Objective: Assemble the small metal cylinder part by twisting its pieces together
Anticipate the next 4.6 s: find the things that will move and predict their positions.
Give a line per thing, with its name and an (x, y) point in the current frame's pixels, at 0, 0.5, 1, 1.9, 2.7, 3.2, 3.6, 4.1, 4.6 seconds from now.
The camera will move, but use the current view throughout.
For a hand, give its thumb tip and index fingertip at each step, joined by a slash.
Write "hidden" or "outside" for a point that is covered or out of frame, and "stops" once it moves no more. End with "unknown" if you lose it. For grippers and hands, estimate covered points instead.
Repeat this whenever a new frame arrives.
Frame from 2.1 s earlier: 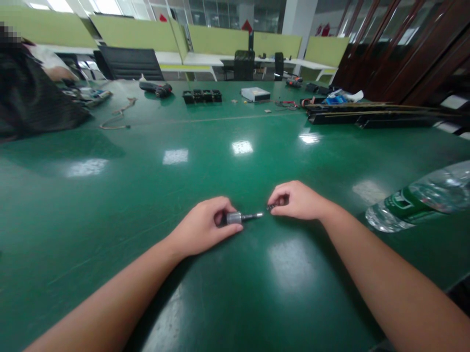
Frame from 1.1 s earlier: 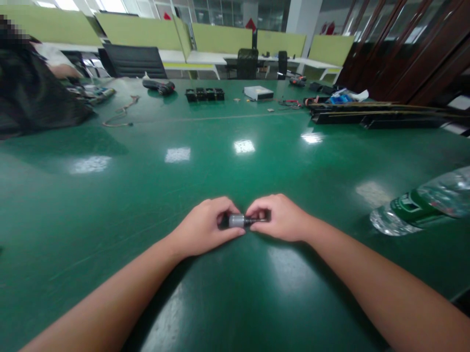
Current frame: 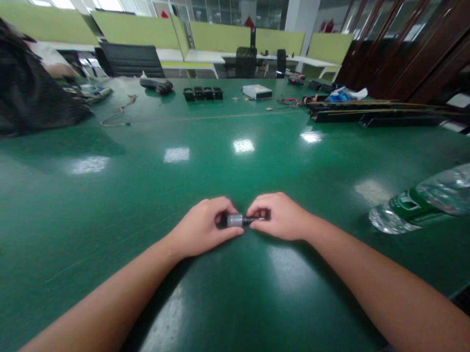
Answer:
small dark metal end piece: (255, 219) (256, 218) (260, 217) (263, 214) (270, 206) (251, 216) (254, 218) (251, 218) (251, 216)
right hand: (253, 226)/(249, 221) (255, 225)/(249, 221) (258, 225)/(253, 222) (261, 221)/(256, 217) (270, 213)/(266, 207) (246, 224)/(243, 218) (251, 225)/(244, 219) (248, 225)/(245, 220) (246, 223)/(243, 220)

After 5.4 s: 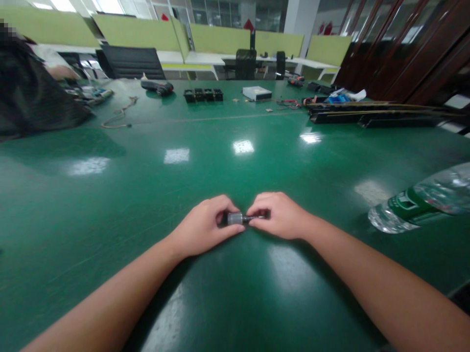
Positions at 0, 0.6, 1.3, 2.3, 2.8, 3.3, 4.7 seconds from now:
small dark metal end piece: (253, 217) (258, 217) (260, 217) (268, 210) (267, 211) (252, 218) (255, 220)
right hand: (251, 223)/(247, 221) (256, 223)/(250, 220) (259, 222)/(255, 220) (271, 214)/(265, 213) (265, 219)/(261, 214) (249, 225)/(245, 218) (255, 223)/(248, 222)

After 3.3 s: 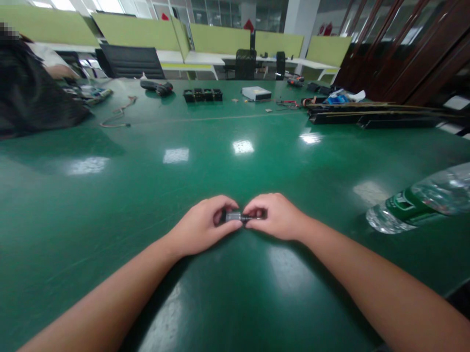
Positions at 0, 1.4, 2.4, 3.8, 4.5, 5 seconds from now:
small dark metal end piece: (250, 218) (253, 220) (258, 219) (268, 212) (250, 218) (252, 218)
right hand: (248, 225)/(244, 218) (253, 224)/(247, 222) (257, 224)/(251, 221) (270, 217)/(262, 216) (248, 224)/(243, 221) (246, 230)/(243, 218)

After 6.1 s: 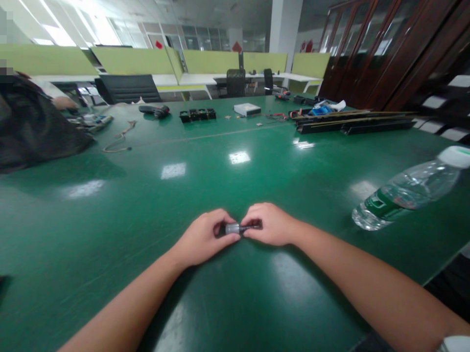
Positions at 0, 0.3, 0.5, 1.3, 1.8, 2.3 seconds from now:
small dark metal end piece: (250, 227) (250, 227) (250, 227) (252, 226) (255, 225) (260, 222)
right hand: (245, 234)/(242, 230) (247, 234)/(243, 230) (247, 234)/(243, 231) (250, 233)/(245, 230) (253, 232)/(248, 228) (259, 229)/(255, 226)

